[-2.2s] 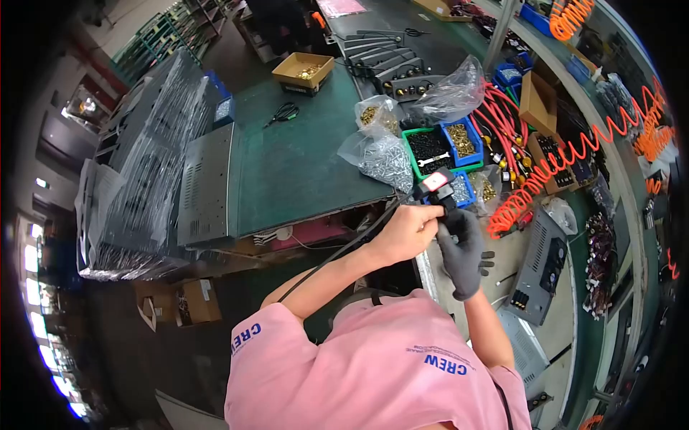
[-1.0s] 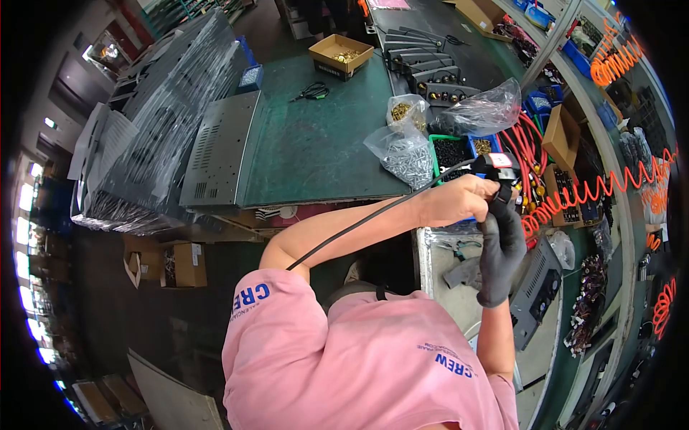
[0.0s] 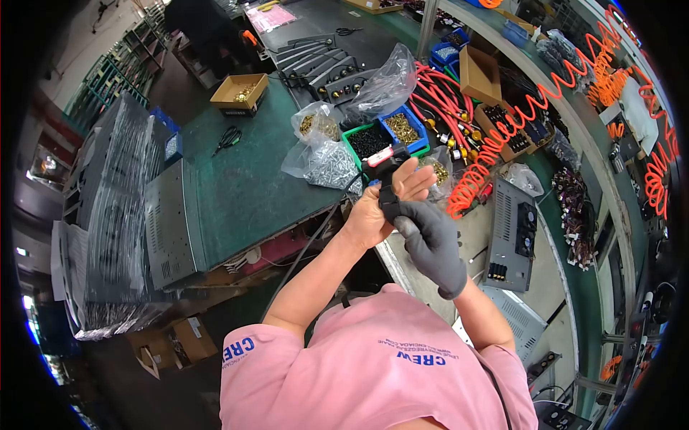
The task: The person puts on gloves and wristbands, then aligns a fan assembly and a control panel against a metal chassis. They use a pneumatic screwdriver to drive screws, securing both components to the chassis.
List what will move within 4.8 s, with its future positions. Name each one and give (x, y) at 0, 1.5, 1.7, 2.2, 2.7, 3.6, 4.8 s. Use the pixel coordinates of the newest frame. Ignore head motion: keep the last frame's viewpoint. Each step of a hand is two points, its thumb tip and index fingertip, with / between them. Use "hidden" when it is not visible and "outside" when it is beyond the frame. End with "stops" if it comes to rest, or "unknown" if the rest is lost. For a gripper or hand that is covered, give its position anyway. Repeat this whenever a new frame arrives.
black wristband with cabled device: (385, 178) (380, 195) (386, 194) (376, 191) (369, 197) (369, 190) (383, 199)
grey work glove: (433, 245) (422, 236) (423, 228) (417, 224) (412, 227) (399, 228) (425, 223)
left hand: (398, 183)/(414, 158) (386, 186)/(384, 152) (391, 193)/(394, 158) (387, 183)/(390, 147) (389, 191)/(379, 150) (372, 162)/(361, 142) (399, 201)/(407, 189)
right hand: (401, 223)/(396, 209) (385, 218)/(399, 185) (389, 216)/(398, 187) (385, 213)/(384, 201) (378, 213)/(376, 211) (367, 216)/(379, 187) (392, 200)/(401, 176)

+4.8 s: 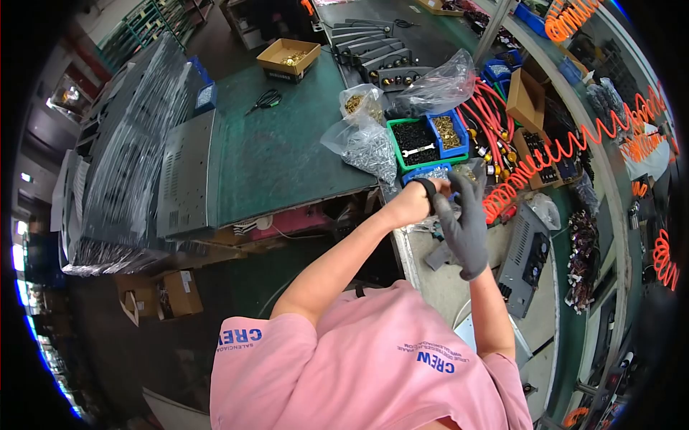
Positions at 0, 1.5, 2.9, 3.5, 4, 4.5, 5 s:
black wristband with cabled device: (428, 195) (404, 189) (408, 205) (414, 213) (418, 216) (433, 215) (439, 222)
grey work glove: (466, 228) (440, 238) (403, 258) (438, 250) (439, 250) (453, 248) (470, 243)
left hand: (440, 201)/(451, 191) (416, 196)/(430, 187) (423, 215)/(434, 201) (422, 193)/(430, 184) (430, 198)/(428, 181) (432, 215)/(442, 202) (343, 260)/(350, 266)
right hand: (441, 197)/(453, 177) (425, 210)/(424, 204) (372, 288)/(355, 275) (409, 230)/(425, 211) (412, 233)/(429, 213) (427, 228)/(441, 211) (442, 226)/(456, 205)

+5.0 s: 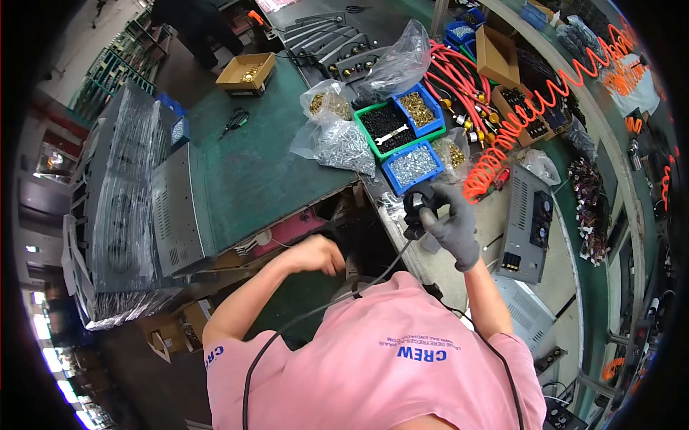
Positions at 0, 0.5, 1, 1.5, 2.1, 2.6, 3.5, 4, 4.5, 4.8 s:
black wristband with cabled device: (417, 210) (406, 209) (409, 207) (403, 206) (406, 192) (423, 184) (387, 215) (399, 243) (406, 218) (376, 200)
grey work glove: (454, 226) (439, 229) (440, 235) (436, 236) (444, 226) (450, 222) (440, 230) (467, 219) (467, 241) hidden
left hand: (332, 265)/(341, 270) (398, 220)/(412, 199) (396, 224)/(421, 200) (410, 211)/(417, 172) (425, 163)/(400, 152) (444, 147)/(425, 134) (438, 179)/(439, 177) (447, 182)/(452, 191) (420, 159)/(424, 161) (422, 124)/(427, 137)
right hand: (421, 213)/(431, 188) (408, 215)/(417, 191) (406, 223)/(416, 197) (400, 226)/(409, 202) (411, 213)/(418, 192) (422, 207)/(434, 181) (409, 227)/(409, 206) (482, 186)/(460, 174) (457, 222)/(448, 198) (450, 302)/(460, 298)

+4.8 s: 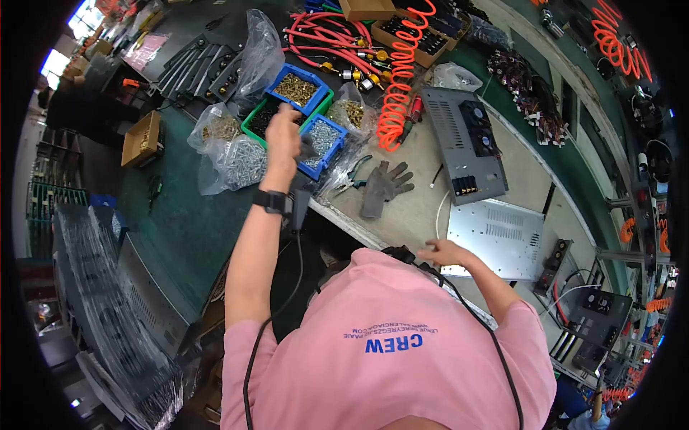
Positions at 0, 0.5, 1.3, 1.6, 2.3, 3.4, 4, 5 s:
black wristband with cabled device: (282, 204) (324, 252) (312, 242) (311, 238) (311, 252) (312, 246) (313, 241) (320, 263)
black wristband with cabled device: hidden (392, 200) (381, 169) (369, 153) (388, 134) (380, 145) (396, 140) (408, 193)
left hand: (288, 108)/(301, 117) (382, 206)/(368, 197) (368, 176)/(365, 173) (359, 158)/(355, 154) (370, 138)/(368, 143) (382, 165)/(373, 140) (383, 150)/(376, 147) (411, 180)/(403, 177)
right hand: (418, 257)/(429, 246) (412, 214)/(410, 203) (437, 180)/(427, 176) (436, 290)/(422, 278) (441, 244)/(433, 237) (383, 153)/(371, 143) (394, 147)/(387, 114) (340, 136)/(332, 107)

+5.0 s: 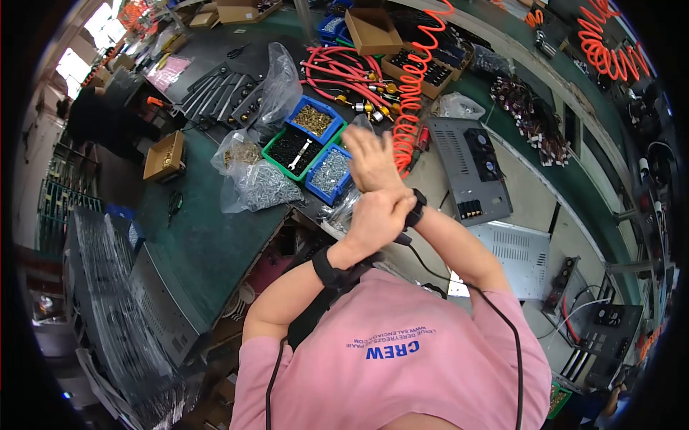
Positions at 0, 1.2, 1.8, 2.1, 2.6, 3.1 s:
black wristband with cabled device: (332, 272) (470, 313) (304, 258) (304, 260) (302, 277) (301, 247)
black wristband with cabled device: (412, 211) (384, 231) (445, 209) (429, 245) (432, 246) (403, 291)
grey work glove: hidden (493, 263) (383, 223) (340, 213) (367, 194) (333, 174)
left hand: (413, 198)/(407, 197) (544, 321)/(543, 317) (358, 160)/(368, 167) (324, 157)/(336, 160) (351, 201)/(352, 187) (320, 160)/(324, 157)
right hand: (352, 162)/(345, 135) (303, 210)/(295, 207) (385, 157)/(381, 150) (350, 222)/(345, 191) (375, 181)/(375, 175) (314, 332)/(283, 309)

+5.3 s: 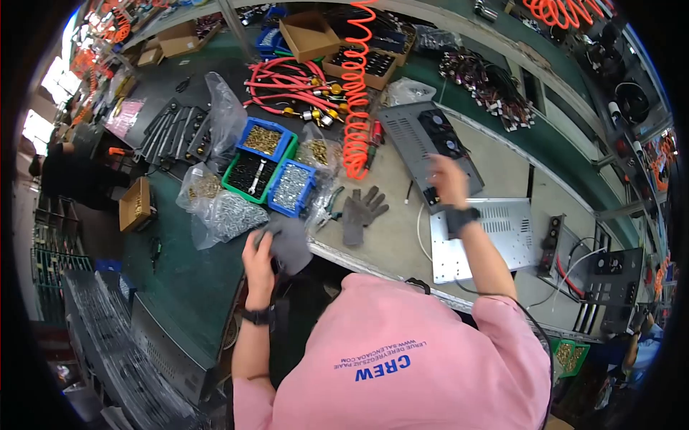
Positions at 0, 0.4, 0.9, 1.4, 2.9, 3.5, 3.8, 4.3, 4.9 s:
black wristband with cabled device: (259, 316) (276, 302) (398, 311) (425, 304) (280, 317) (293, 312) (294, 299) (284, 289) (289, 291)
black wristband with cabled device: (460, 219) (384, 220) (351, 233) (356, 254) (370, 257) (370, 264) (367, 263) (360, 262) (368, 265)
grey work glove: (286, 243) (332, 232) (455, 274) (455, 265) (290, 235) (293, 220) (285, 219) (279, 212) (280, 205)
left hand: (268, 234)/(270, 230) (323, 222)/(333, 218) (526, 333)/(526, 321) (507, 308)/(502, 296) (282, 241)/(276, 230) (294, 234)/(304, 242) (275, 219)/(281, 211) (286, 213)/(292, 201) (283, 204)/(294, 189)
right hand: (442, 162)/(433, 156) (316, 184)/(311, 173) (273, 217)/(266, 214) (270, 252)/(265, 251) (299, 239)/(293, 218) (302, 241)/(299, 234) (300, 243)/(298, 239) (289, 236)/(286, 225) (299, 245)/(301, 238)

